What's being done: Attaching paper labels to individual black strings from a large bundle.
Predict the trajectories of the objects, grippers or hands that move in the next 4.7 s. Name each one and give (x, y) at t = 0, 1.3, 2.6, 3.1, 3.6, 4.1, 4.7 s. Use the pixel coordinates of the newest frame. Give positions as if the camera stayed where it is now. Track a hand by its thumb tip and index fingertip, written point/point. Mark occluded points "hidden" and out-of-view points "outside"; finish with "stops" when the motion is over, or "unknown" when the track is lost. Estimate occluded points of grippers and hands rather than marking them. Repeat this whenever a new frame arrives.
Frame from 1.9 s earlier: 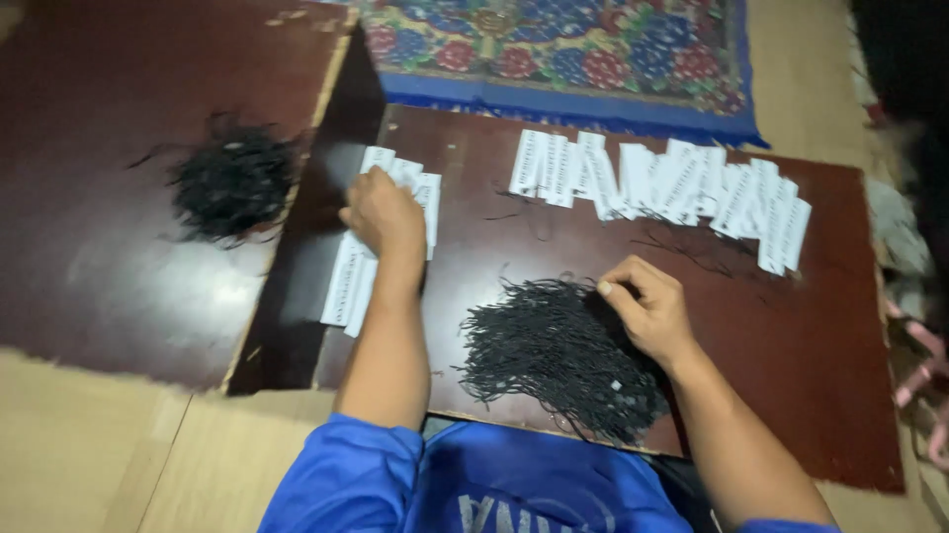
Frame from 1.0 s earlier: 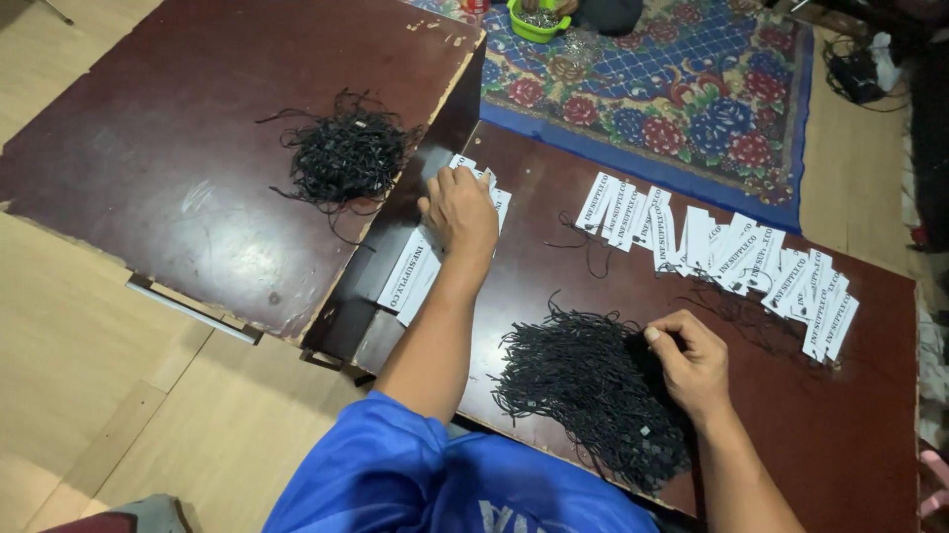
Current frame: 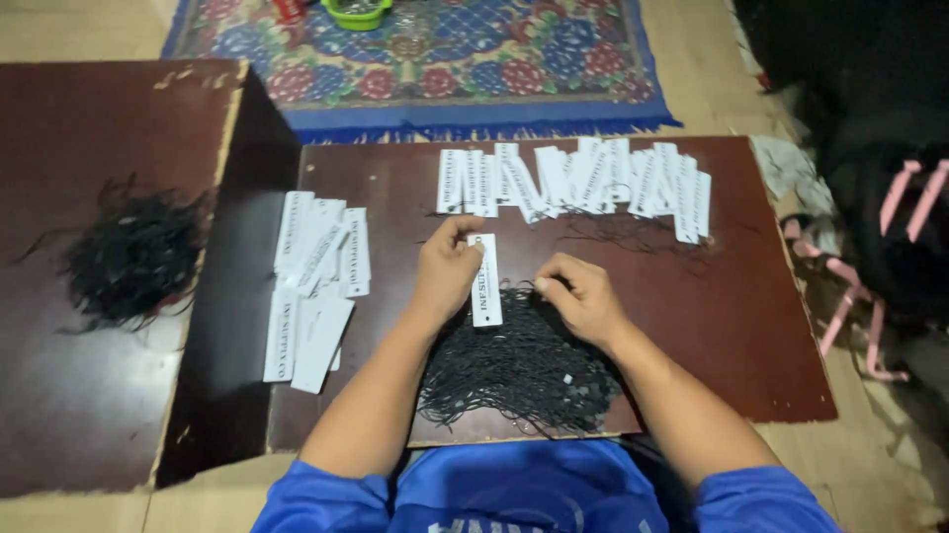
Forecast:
white printed paper label: (486, 280) (519, 283) (525, 319) (517, 311) (538, 314) (516, 312) (526, 288)
left hand: (475, 252)/(480, 229) (522, 272)/(538, 255) (533, 277)/(533, 280) stops
right hand: (536, 276)/(537, 286) (559, 258)/(560, 262) (538, 281)/(543, 283) (538, 282)/(543, 285) (545, 279)/(547, 287) (542, 281)/(545, 284) (539, 287)/(541, 275)

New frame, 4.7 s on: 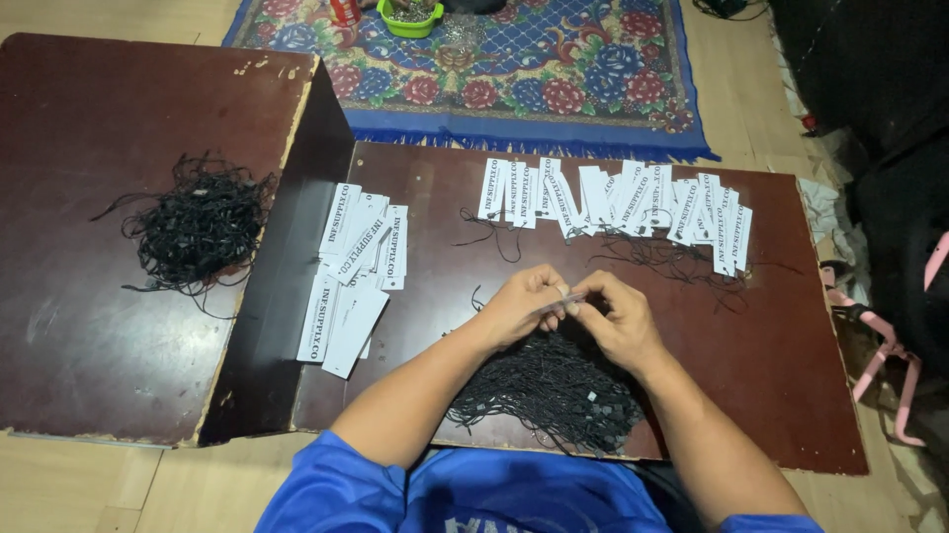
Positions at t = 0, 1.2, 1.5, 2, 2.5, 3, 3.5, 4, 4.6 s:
white printed paper label: (556, 303) (586, 245) (592, 239) (597, 235) (611, 229) (628, 222) (643, 218) (679, 209) (765, 233)
single black string: hidden hidden hidden (570, 287) (576, 278) (576, 272) (582, 277) (660, 283) (749, 290)
left hand: (569, 293)/(570, 296) (560, 291)/(558, 289) (547, 276)/(541, 281) (539, 263)/(532, 271) (547, 264)/(538, 271) (534, 258)/(529, 263) (525, 268)/(529, 262) (560, 321)/(567, 319) (533, 276)/(540, 270)
right hand: (570, 304)/(573, 292) (601, 278)/(604, 275) (604, 276)/(607, 272) (607, 271)/(610, 267) (617, 265)/(618, 263) (620, 262)/(632, 258) (644, 254)/(648, 257) (678, 250)/(683, 247) (772, 262)/(777, 256)

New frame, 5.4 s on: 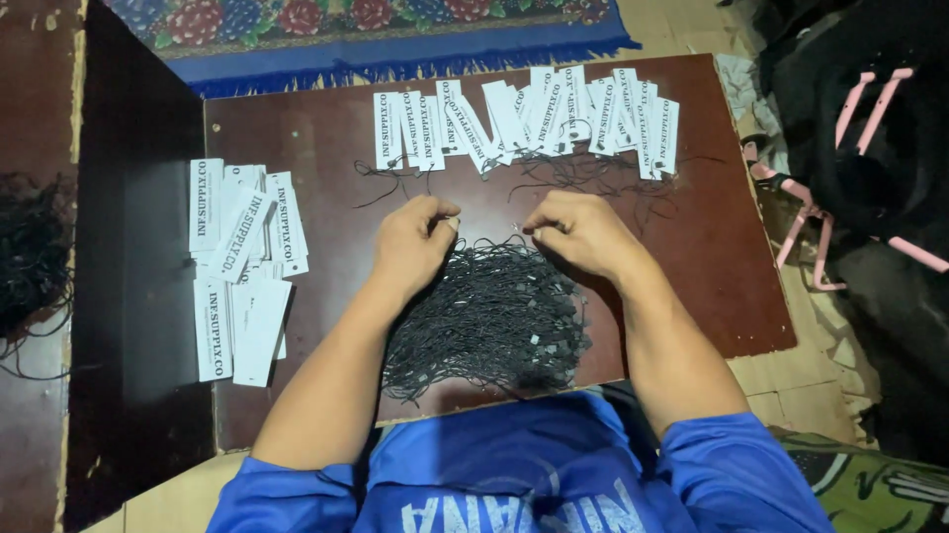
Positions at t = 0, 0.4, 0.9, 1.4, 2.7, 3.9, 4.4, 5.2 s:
large bundle of black strings: (486, 321) (486, 321) (482, 316) (480, 321) (470, 295) (470, 291) (474, 295) (478, 302)
left hand: (452, 221)/(456, 214) (456, 226)/(459, 216) (514, 379)/(546, 275) (532, 375)/(551, 265) (535, 353)/(563, 308) (536, 350)/(565, 301) (520, 305)/(507, 235) (506, 253)/(498, 210)
right hand: (535, 232)/(530, 227) (547, 227)/(552, 224) (546, 231)/(551, 224) (541, 229)/(541, 216) (566, 357)/(559, 352) (570, 405)/(553, 385) (573, 248)/(566, 231) (545, 229)/(545, 223)

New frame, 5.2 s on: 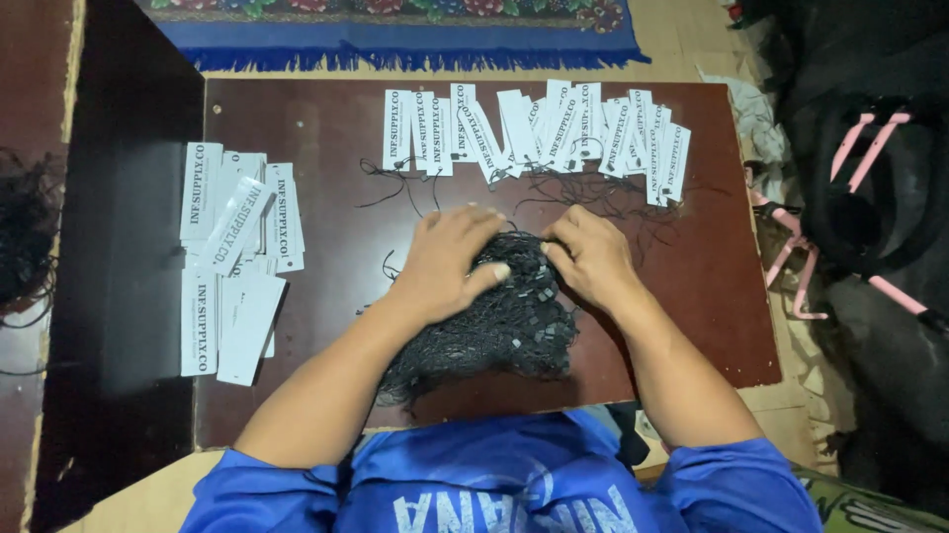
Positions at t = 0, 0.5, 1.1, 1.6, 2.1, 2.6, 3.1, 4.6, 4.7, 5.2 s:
single black string: hidden hidden (514, 228) (515, 205) (504, 210) (476, 265) (504, 262) stops
left hand: (508, 270)/(503, 223) (506, 278)/(510, 238) (493, 242)/(487, 240) (434, 208)/(431, 210) (441, 218)/(446, 207) (489, 263)/(502, 226) (299, 188)/(260, 176) (257, 189)/(240, 180) (258, 189)/(221, 175) (260, 196)/(231, 188)
right hand: (547, 246)/(547, 239) (544, 242)/(553, 242) (533, 223)/(530, 213) (578, 210)/(573, 200) (564, 222)/(556, 216) (496, 273)/(492, 270) (511, 251)/(510, 253) stops

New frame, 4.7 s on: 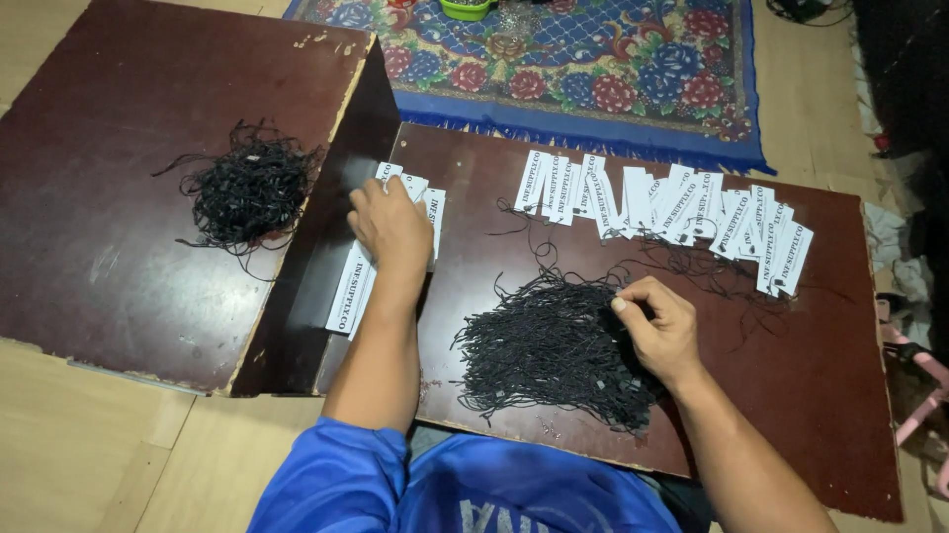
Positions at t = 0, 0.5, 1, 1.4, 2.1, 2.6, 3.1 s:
white printed paper label: hidden (402, 190) (401, 190) (400, 190) (383, 168) (436, 181) (546, 250)
left hand: (417, 207)/(397, 190) (416, 213)/(399, 202) (414, 206)/(402, 201) (415, 207)/(403, 199) (401, 192)/(388, 174) (425, 190)/(428, 181) (539, 263)/(554, 246)

